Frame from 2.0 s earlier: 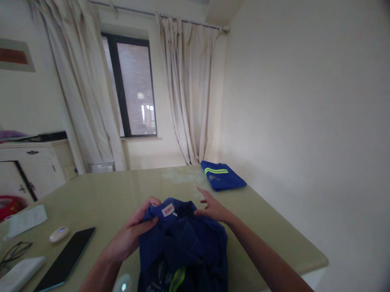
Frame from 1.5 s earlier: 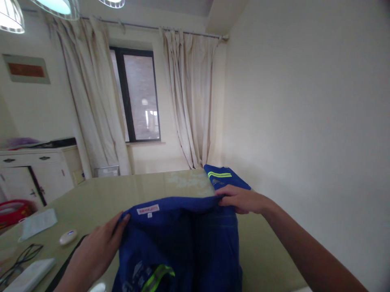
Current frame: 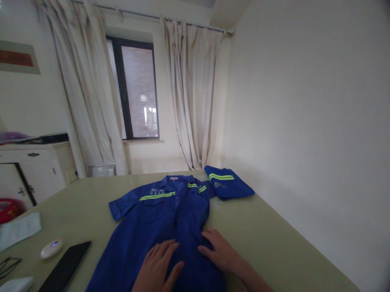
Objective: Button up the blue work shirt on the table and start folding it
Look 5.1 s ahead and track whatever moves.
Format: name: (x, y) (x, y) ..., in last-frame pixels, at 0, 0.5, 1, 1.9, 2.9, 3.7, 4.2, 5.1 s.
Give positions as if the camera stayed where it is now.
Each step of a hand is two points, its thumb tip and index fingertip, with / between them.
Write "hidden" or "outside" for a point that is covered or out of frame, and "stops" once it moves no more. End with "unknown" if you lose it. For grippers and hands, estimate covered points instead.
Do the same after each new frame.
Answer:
blue short-sleeved work shirt: (168, 227) (164, 234) (184, 222) (180, 206) (180, 212) stops
right hand: (201, 245)/(200, 234) (210, 195)/(211, 197) (222, 170)/(221, 167) (186, 234)/(188, 220) (187, 226)/(187, 226) (190, 223)/(187, 229) (187, 230)/(188, 231) (186, 231)/(182, 232)

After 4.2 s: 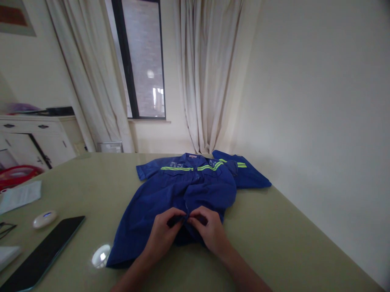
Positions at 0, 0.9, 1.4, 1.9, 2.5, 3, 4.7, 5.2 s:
blue short-sleeved work shirt: (182, 197) (182, 198) (181, 198) (182, 198) (182, 198) (181, 199) (189, 214) (186, 222)
left hand: (183, 219)/(187, 216) (184, 217)/(182, 211) (185, 214)/(181, 212) (185, 211)/(180, 211) (184, 215)/(183, 212) (183, 214)/(184, 216) unknown
right hand: (189, 219)/(189, 220) (187, 221)/(182, 221) (188, 223)/(187, 221) (183, 221)/(191, 226) (184, 226)/(189, 225) (187, 237)/(193, 226) (286, 284)/(255, 244) (196, 245)/(199, 239)

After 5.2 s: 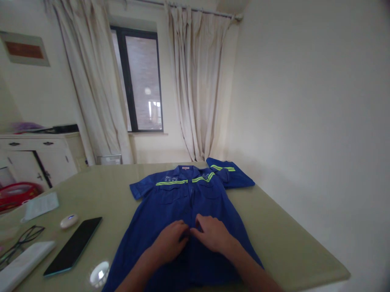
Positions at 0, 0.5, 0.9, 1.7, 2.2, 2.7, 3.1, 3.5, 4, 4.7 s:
blue short-sleeved work shirt: (186, 214) (186, 207) stops
left hand: (184, 236)/(189, 237) (186, 223)/(189, 221) (185, 227)/(188, 225) (186, 217)/(191, 212) (186, 214)/(191, 216) (185, 212)/(183, 216) (185, 223)/(188, 222) (187, 219)/(190, 218) (186, 219)/(188, 219) (189, 214)/(187, 211)
right hand: (194, 229)/(196, 226) (195, 219)/(189, 209) (192, 216)/(193, 218) (189, 223)/(187, 211) (193, 218)/(190, 218) (190, 210)/(191, 212) (192, 216)/(189, 207) (191, 215)/(190, 208) (191, 215)/(186, 210) (190, 214)/(189, 216)

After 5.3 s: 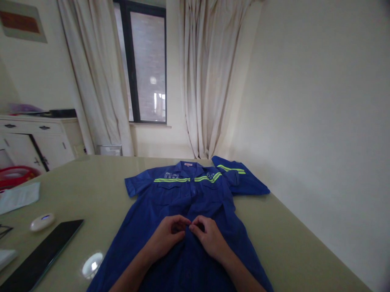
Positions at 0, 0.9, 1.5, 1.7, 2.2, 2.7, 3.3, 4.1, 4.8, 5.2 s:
left hand: (186, 235)/(192, 227) (178, 239)/(183, 243) (187, 237)/(187, 236) (193, 237)/(193, 241) (186, 236)/(192, 220) (182, 224)/(187, 222) (184, 220)/(187, 218) stops
right hand: (191, 226)/(191, 230) (190, 228)/(189, 231) (192, 231)/(191, 233) (195, 226)/(197, 239) (191, 214)/(200, 210) (197, 208)/(198, 212) (195, 220)/(193, 218) (194, 219)/(192, 219) (191, 218)/(188, 219) (190, 216)/(188, 214)

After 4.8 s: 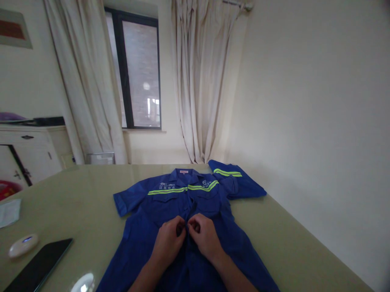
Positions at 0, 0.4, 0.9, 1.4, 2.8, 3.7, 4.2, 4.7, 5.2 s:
blue short-sleeved work shirt: (185, 227) (185, 227) (186, 227) (185, 225) (186, 227) (186, 228) (186, 228) (185, 239) (188, 234)
left hand: (182, 228)/(186, 229) (183, 227)/(188, 228) (182, 228)/(186, 228) (187, 222)/(186, 226) (185, 226)/(188, 226) (186, 223)/(185, 222) (183, 223)/(188, 225) (178, 255)/(184, 233) (185, 221)/(186, 224)

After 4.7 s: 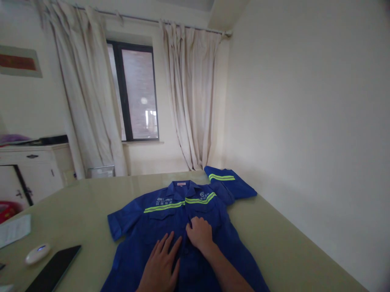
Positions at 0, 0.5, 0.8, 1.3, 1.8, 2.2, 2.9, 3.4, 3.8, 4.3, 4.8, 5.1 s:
blue short-sleeved work shirt: (183, 241) (185, 236) (183, 239) (184, 246) (184, 245) (184, 245) (184, 258) (185, 256) stops
left hand: (177, 255)/(181, 236) (182, 224)/(184, 227) (183, 222)/(187, 224) (179, 225)/(183, 226) (183, 221)/(182, 226) (182, 227)/(187, 222) (178, 253)/(182, 232) (184, 220)/(186, 221) (181, 222)/(182, 223) (181, 222)/(187, 220) stops

